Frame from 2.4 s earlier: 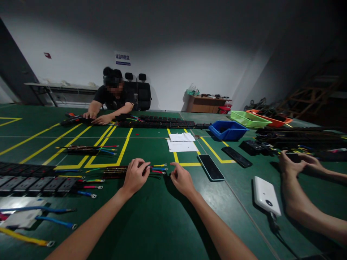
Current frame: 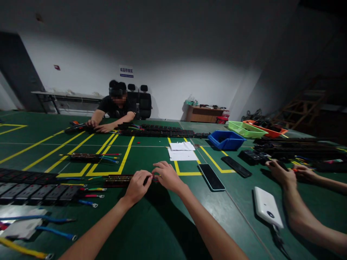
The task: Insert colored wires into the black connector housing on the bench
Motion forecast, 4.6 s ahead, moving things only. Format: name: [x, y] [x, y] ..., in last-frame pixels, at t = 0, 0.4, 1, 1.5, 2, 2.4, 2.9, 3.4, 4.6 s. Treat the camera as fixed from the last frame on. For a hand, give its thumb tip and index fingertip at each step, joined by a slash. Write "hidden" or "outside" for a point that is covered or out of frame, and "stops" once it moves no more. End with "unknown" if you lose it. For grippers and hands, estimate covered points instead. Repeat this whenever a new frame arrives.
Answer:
right hand: [156, 175]/[152, 173] [157, 176]/[158, 176] [160, 178]/[160, 181] [159, 182]/[159, 184] [160, 174]/[157, 170] [175, 165]/[173, 165] [173, 170]/[170, 169] stops

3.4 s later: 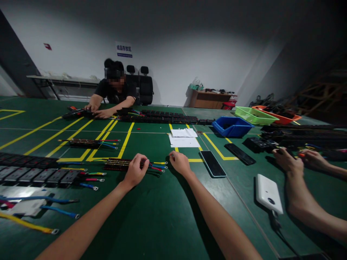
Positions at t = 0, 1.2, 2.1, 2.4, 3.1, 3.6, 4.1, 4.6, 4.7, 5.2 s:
left hand: [148, 160]/[147, 161] [150, 161]/[151, 161] [152, 162]/[152, 159] [151, 162]/[150, 154] [147, 161]/[147, 155] [146, 159]/[145, 160] [145, 160]/[146, 160] [145, 160]/[147, 161] [145, 161]/[148, 162] [150, 163]/[150, 165]

